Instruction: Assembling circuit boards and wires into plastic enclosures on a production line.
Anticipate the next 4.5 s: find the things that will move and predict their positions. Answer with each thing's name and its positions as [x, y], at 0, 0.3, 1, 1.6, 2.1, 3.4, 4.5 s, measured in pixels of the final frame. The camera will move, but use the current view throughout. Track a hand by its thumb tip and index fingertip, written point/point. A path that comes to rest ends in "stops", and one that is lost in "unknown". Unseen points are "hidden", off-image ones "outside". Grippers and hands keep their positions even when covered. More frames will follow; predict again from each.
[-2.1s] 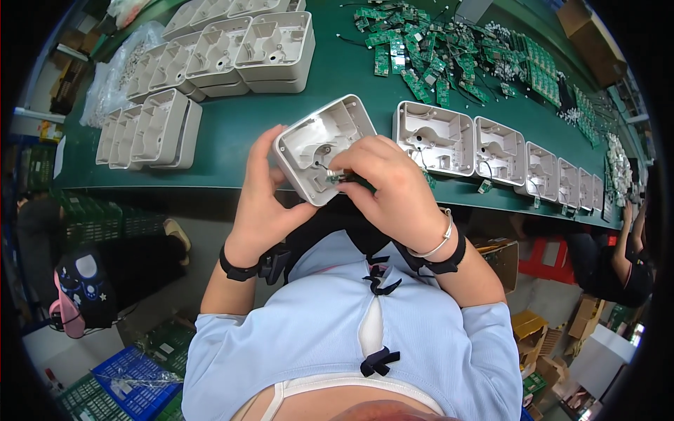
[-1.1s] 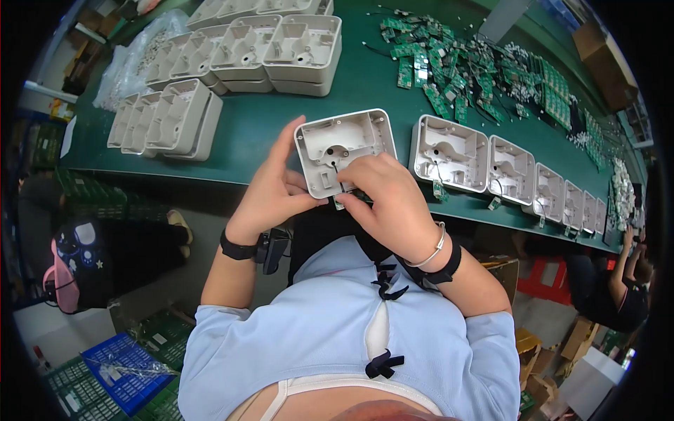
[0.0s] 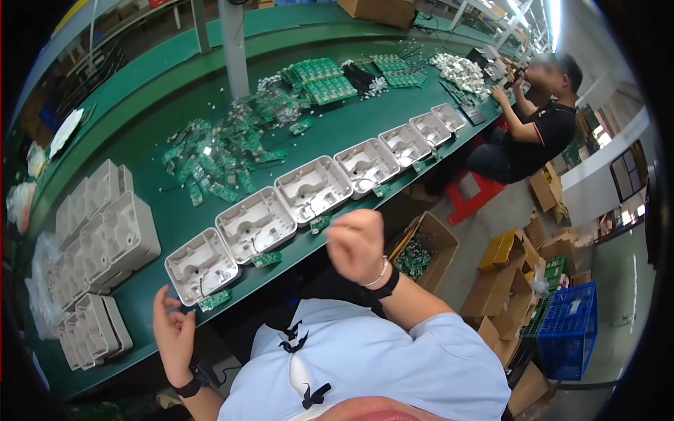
white plastic enclosure: [201, 266] [201, 266] [201, 266] [203, 271] [240, 255] [267, 233] [299, 200]
white plastic enclosure: [256, 225] [256, 225] [256, 225] [256, 225] [256, 225] [316, 187] [345, 162]
white plastic enclosure: [313, 189] [313, 189] [313, 189] [315, 185] [335, 173] [362, 153] [385, 139]
white plastic enclosure: [366, 166] [366, 166] [366, 166] [366, 166] [366, 166] [403, 134] [417, 128]
white plastic enclosure: [405, 145] [405, 145] [405, 145] [405, 145] [405, 145] [430, 124] [441, 120]
white plastic enclosure: [430, 129] [430, 129] [430, 129] [430, 129] [430, 129] [450, 115] [460, 113]
green circuit board with wire: [215, 301] [215, 301] [215, 301] [217, 302] [253, 286] [283, 265] [312, 234]
green circuit board with wire: [320, 223] [320, 223] [320, 223] [320, 223] [344, 207] [372, 183] hidden
green circuit board with wire: [381, 191] [381, 191] [381, 191] [381, 191] [381, 191] [413, 156] hidden
green circuit board with wire: [419, 166] [419, 166] [419, 166] [419, 166] [419, 166] [442, 141] hidden
left hand: [190, 311]/[170, 287] [152, 298]/[136, 288] [145, 297]/[151, 296] [168, 291]/[167, 299] [203, 280]/[198, 283] [243, 289]/[236, 265] [299, 263]/[281, 221]
right hand: [332, 237]/[330, 234] [409, 195]/[411, 191] [392, 198]/[393, 188] [321, 207]/[332, 182] [348, 181]/[348, 168] [298, 228]/[299, 210] [361, 198]/[359, 166]

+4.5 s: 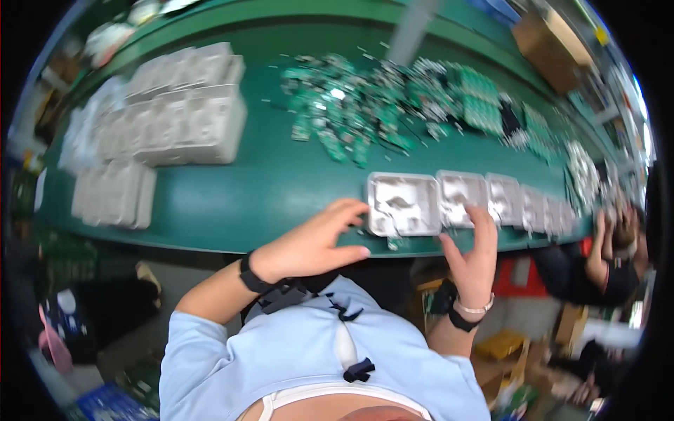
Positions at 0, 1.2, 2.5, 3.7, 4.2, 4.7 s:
white plastic enclosure: [403, 204] [418, 209] [411, 207] stops
white plastic enclosure: [124, 193] [124, 193] [132, 197] [261, 210] [255, 208] [267, 216]
green circuit board with wire: [394, 243] [410, 245] stops
left hand: [363, 258]/[372, 208] [382, 247]/[391, 213] [146, 237]/[136, 233] [239, 245]/[236, 219] [242, 247]/[213, 186] [261, 258]/[225, 193]
right hand: [451, 236]/[470, 210] [469, 251]/[468, 241] [421, 166]/[415, 147] [421, 87]/[422, 86] [424, 86]/[425, 84] [404, 126]/[382, 124]

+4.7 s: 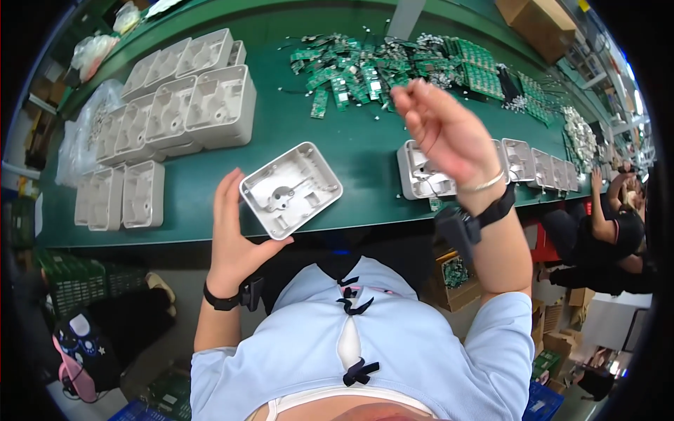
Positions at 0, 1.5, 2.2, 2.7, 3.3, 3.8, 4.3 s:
white plastic enclosure: [291, 191] [290, 190] [282, 185] [277, 188] [291, 187] [288, 183] [350, 172]
green circuit board with wire: [403, 93] [332, 171] [324, 174] [302, 208] [310, 233] [297, 232] [347, 217]
left hand: [286, 237]/[242, 173] [287, 238]/[246, 171] [269, 233]/[230, 166] [270, 235]/[228, 172] [284, 232]/[243, 161] [283, 229]/[241, 159] [326, 221]/[306, 146]
right hand: [423, 85]/[403, 85] [301, 212]/[298, 200] [320, 191]/[326, 167] [306, 219]/[299, 200] [322, 236]/[314, 232] [304, 224]/[299, 214] [358, 217]/[348, 209]

